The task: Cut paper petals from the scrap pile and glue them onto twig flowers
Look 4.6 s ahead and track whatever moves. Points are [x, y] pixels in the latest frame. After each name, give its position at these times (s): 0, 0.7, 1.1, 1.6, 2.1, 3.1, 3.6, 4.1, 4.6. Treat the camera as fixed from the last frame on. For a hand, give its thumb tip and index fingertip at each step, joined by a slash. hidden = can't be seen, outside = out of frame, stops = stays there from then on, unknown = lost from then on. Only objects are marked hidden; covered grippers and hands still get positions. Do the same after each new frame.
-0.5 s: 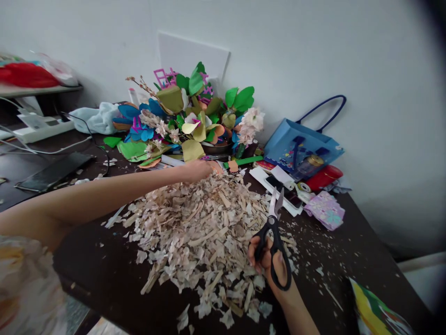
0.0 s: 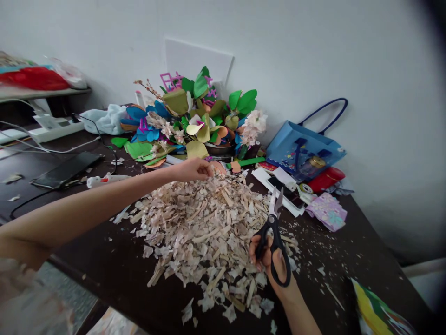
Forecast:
left hand: [210, 179]/[212, 179] [209, 176]/[212, 170] [173, 180]/[173, 176] [178, 179]/[182, 173] [158, 204]/[160, 192] [164, 191]/[168, 189] [166, 221]/[177, 220] [166, 228]/[176, 224] [173, 211]/[177, 204]

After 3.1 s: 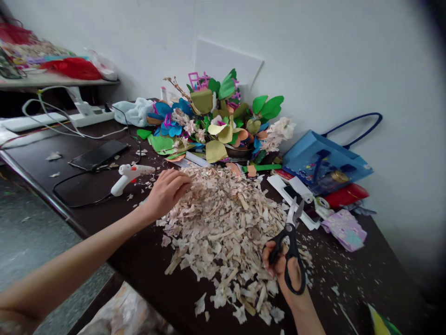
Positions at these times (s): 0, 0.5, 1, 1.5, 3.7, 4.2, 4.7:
black-handled scissors: [289, 232] [289, 232] [289, 231] [289, 232] hidden [244, 249] [236, 238]
pale paper petal: hidden [198, 204] [198, 204] hidden [216, 198] stops
left hand: [189, 185]/[193, 184] [189, 215]/[198, 215] [188, 221]/[197, 219] [195, 206]/[197, 200] [213, 206]/[218, 192] [214, 207]/[222, 193] [213, 209]/[223, 197]

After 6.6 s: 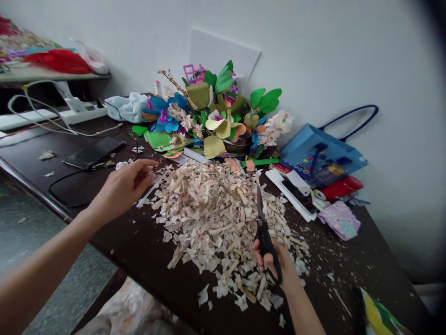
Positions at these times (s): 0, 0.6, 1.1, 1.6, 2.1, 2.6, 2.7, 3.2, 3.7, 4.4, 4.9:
black-handled scissors: [262, 227] [257, 230] [205, 240] [184, 226] [190, 227] [192, 229] [191, 230] [192, 230] [193, 232] [210, 234] [236, 222]
pale paper petal: [155, 177] [159, 187] [163, 190] [166, 190] [170, 194] [173, 193] [173, 194] [176, 194] [177, 195] [180, 201] hidden
left hand: [156, 177]/[159, 166] [165, 188]/[164, 180] [167, 191]/[168, 182] [167, 194]/[170, 180] [172, 199]/[174, 183] [176, 196]/[177, 183] [177, 196]/[178, 184] [179, 196]/[180, 186] [178, 197]/[180, 187] [180, 207]/[181, 193] [192, 247]/[199, 233]
right hand: [265, 257]/[255, 250] [260, 260]/[251, 254] [226, 266]/[197, 283] [203, 240]/[184, 267] [196, 249]/[192, 262] [191, 252]/[193, 262] [191, 251]/[194, 263] [190, 253]/[196, 264] [189, 260]/[194, 265] [211, 259]/[209, 264] [241, 248]/[222, 252]

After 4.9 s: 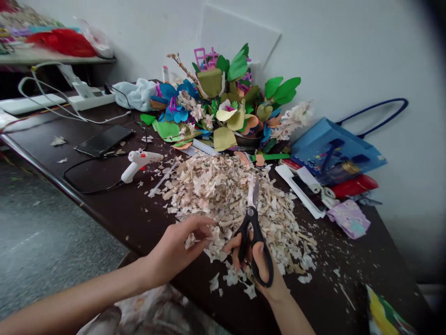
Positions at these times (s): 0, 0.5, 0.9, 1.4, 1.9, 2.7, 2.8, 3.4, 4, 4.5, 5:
black-handled scissors: [251, 216] [237, 201] [283, 203] [295, 210] [287, 213] [307, 213] [317, 215] [312, 215] [286, 222] [304, 223] [280, 225]
pale paper petal: hidden [202, 258] [199, 277] [255, 226] [253, 234] [249, 223] [248, 220] [247, 218] [247, 228] [247, 224] [249, 231]
left hand: [206, 238]/[213, 225] [193, 259]/[198, 256] [199, 275]/[199, 275] [259, 229]/[258, 220] [258, 235]/[255, 227] [253, 224]/[245, 227] [251, 221]/[242, 224] [249, 217]/[241, 222] [250, 227]/[242, 228] [251, 226]/[242, 228] [253, 232]/[243, 233]
right hand: [257, 241]/[235, 244] [238, 223]/[227, 231] [270, 224]/[265, 225] [270, 228]/[271, 226] [260, 234]/[264, 231] [277, 227]/[278, 227] [287, 227]/[286, 227] [285, 230]/[283, 227] [258, 240]/[259, 236] [269, 232]/[275, 232] [252, 237]/[258, 235]

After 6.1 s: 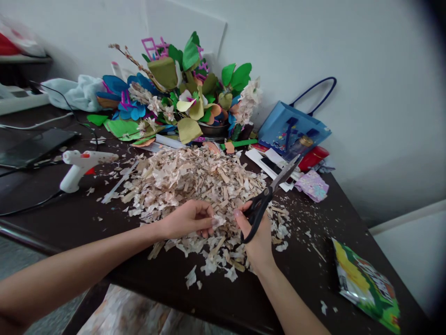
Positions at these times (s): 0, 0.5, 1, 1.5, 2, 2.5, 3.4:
black-handled scissors: [266, 196] [269, 186] [272, 180] [265, 181] [277, 177] [270, 179] [259, 183]
pale paper petal: [218, 221] [218, 220] [217, 215] [217, 210] [225, 202] [214, 190] [215, 198]
left hand: [221, 226]/[213, 226] [220, 224]/[212, 225] [219, 216]/[212, 220] [218, 210]/[214, 217] [230, 203]/[224, 208] [212, 200]/[209, 204] [219, 198]/[213, 206]
right hand: [237, 210]/[243, 211] [255, 202]/[260, 197] [271, 195]/[257, 199] [263, 199]/[250, 204] [274, 197]/[258, 199] unknown

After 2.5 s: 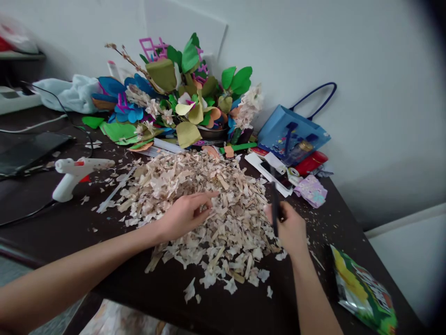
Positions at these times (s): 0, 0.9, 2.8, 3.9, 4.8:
black-handled scissors: [271, 191] [260, 194] [227, 208] stops
green and yellow snack bag: [363, 290] [363, 290] hidden [424, 318] [424, 318]
pale paper petal: [214, 200] [214, 209] [215, 209] [214, 208] [216, 213]

